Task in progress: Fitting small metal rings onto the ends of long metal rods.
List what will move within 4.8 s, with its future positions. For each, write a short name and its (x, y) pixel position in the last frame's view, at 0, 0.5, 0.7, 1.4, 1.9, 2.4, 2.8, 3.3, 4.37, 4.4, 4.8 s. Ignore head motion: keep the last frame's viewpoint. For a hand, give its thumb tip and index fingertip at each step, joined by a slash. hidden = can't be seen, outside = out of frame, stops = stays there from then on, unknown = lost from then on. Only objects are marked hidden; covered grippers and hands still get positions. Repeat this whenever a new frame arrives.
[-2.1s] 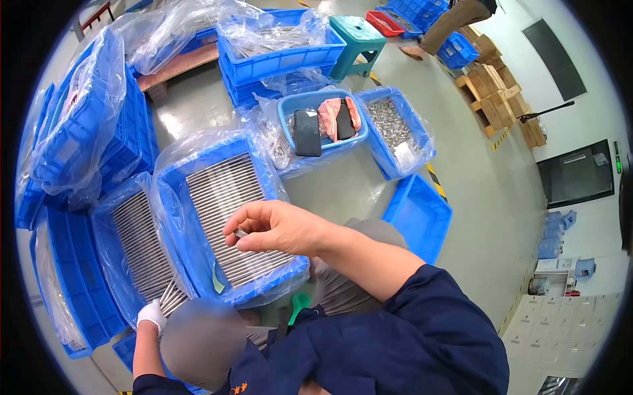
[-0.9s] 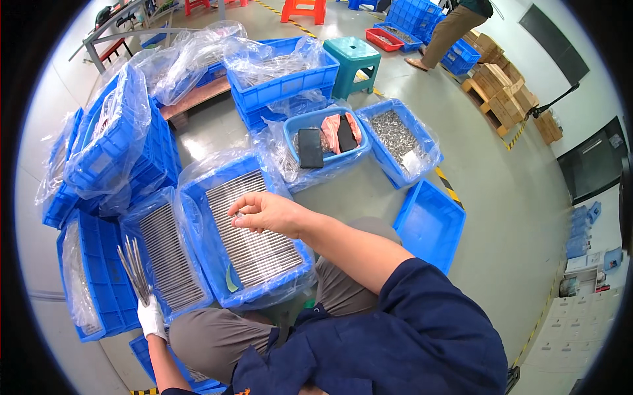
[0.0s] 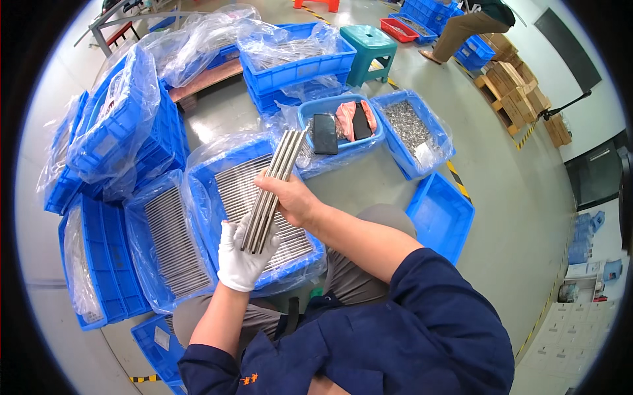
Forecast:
bunch of long metal rods: (273, 192) (255, 206) (251, 203) (212, 203) (223, 205) (224, 205) (228, 210) (237, 209) (255, 209) stops
small metal ring: hidden hidden hidden hidden (272, 155) (280, 161) (287, 165) (287, 176) (288, 156) (287, 158) (291, 162)
left hand: (228, 216)/(257, 214) (251, 243)/(283, 245) (257, 238)/(274, 244) (227, 232)/(232, 227) (238, 236)/(245, 245) (242, 236)/(249, 247) (239, 241)/(243, 251) (240, 238)/(244, 240) (252, 243)/(252, 245) stops
right hand: (256, 179)/(257, 181) (239, 221)/(240, 220) (237, 210)/(234, 210) (265, 228)/(247, 226) (274, 153)/(258, 145) (263, 175)/(257, 158) (291, 177)/(275, 161) (289, 190)/(273, 170) (291, 157)/(282, 149) (287, 161)/(278, 154) (291, 167)/(280, 157)

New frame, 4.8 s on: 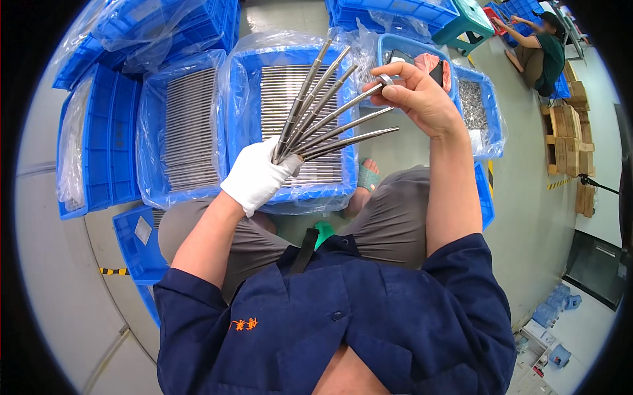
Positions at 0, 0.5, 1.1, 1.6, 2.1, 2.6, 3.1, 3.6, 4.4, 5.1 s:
bunch of long metal rods: (315, 118) (313, 115) (333, 145) (329, 145) (336, 151) (338, 154) (353, 183) (332, 163) (312, 174) (302, 180)
small metal ring: (386, 82) (365, 88) (388, 87) (367, 105) (394, 82) (386, 99) (390, 96) hidden hidden hidden
left hand: (299, 157)/(295, 157) (299, 153)/(297, 155) (307, 169)/(302, 182) (305, 164)/(302, 176) (311, 169)/(304, 183) (313, 176)/(308, 184) (323, 202)/(322, 190) (310, 192)/(310, 161) (289, 174)/(295, 163) (316, 179)/(315, 177)
right hand: (385, 87)/(373, 71) (360, 97)/(351, 81) (387, 92)/(370, 76) (363, 115)/(353, 96) (397, 89)/(380, 72) (381, 107)/(369, 85) (388, 110)/(374, 87) (451, 54)/(436, 43) (423, 63)/(406, 48) unknown

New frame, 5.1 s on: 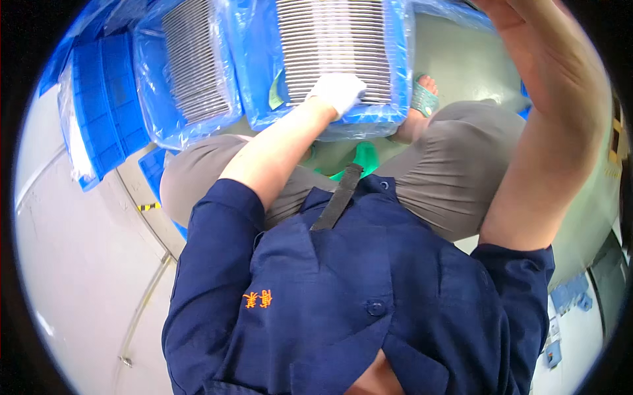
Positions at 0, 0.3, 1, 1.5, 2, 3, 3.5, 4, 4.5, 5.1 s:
left hand: (359, 96)/(358, 94) (372, 94)/(370, 94) (304, 85)/(281, 84) (322, 91)/(309, 74) (368, 92)/(364, 93) (355, 92)/(353, 94) (377, 96)/(374, 96) (290, 90)/(283, 90) (309, 86)/(299, 82) (350, 94)/(348, 94)

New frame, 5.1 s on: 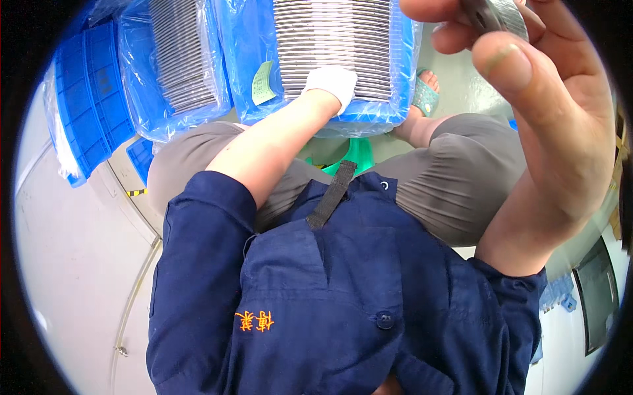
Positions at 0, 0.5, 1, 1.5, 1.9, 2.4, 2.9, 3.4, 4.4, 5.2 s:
small metal ring: hidden (473, 18) outside hidden hidden hidden hidden hidden hidden hidden
left hand: (346, 86)/(344, 85) (356, 74)/(350, 69) (365, 83)/(358, 82) (339, 115)/(340, 106) (339, 106)/(336, 105) (336, 108)/(336, 103) (332, 119)/(336, 99) (353, 74)/(351, 49) outside outside

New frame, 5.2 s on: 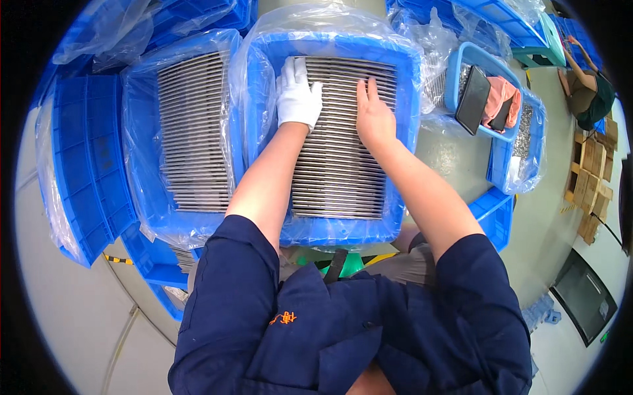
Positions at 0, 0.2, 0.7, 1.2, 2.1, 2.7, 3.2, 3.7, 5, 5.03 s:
small metal ring: hidden hidden hidden hidden (503, 240) (495, 231) (494, 239) (486, 231) (473, 247) (473, 246)
left hand: (320, 83)/(301, 58) (320, 82)/(302, 59) (343, 91)/(339, 63) (353, 101)/(350, 71) (366, 211)/(361, 207) (308, 181)/(284, 175) (309, 184)/(277, 174) (338, 202)/(335, 192) (342, 214)/(345, 205) (342, 208)/(346, 200)
right hand: (370, 105)/(365, 79) (372, 102)/(366, 78) (426, 116)/(417, 82) (485, 187)/(490, 153) (483, 223)/(486, 196) (480, 224)/(476, 200) (481, 235)/(476, 209) (469, 226)/(464, 202) (451, 239)/(449, 216) (451, 238)/(450, 217)

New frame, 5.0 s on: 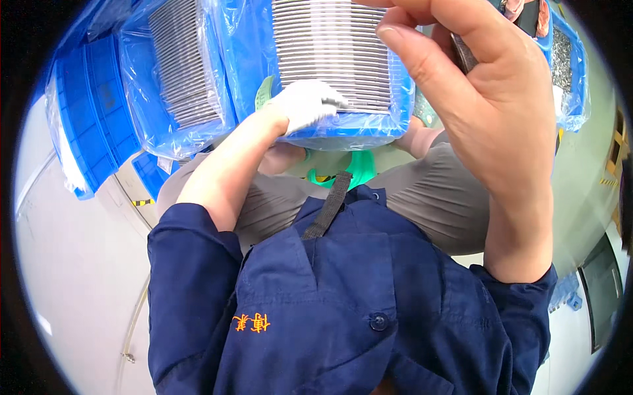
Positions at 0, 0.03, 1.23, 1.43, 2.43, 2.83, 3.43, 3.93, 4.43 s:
small metal ring: (463, 53) (462, 53) (450, 55) (418, 41) (340, 39) (347, 45) (354, 42) hidden hidden
bunch of long metal rods: hidden hidden hidden hidden (214, 98) (218, 97) (199, 103) (131, 86) (368, 48)
left hand: (335, 108)/(342, 101) (335, 101)/(342, 95) (307, 80)/(296, 80) (304, 86)/(283, 80) (195, 120)/(192, 100) (193, 117)/(196, 112) (177, 119)/(179, 118) (157, 122)/(166, 119) (217, 113)/(310, 82)
right hand: (405, 32)/outside (406, 32)/outside (390, 42)/(364, 9) (365, 35)/(339, 6) (316, 44)/(293, 28) (323, 51)/(298, 31) (326, 47)/(304, 28) (288, 94)/(279, 62) outside

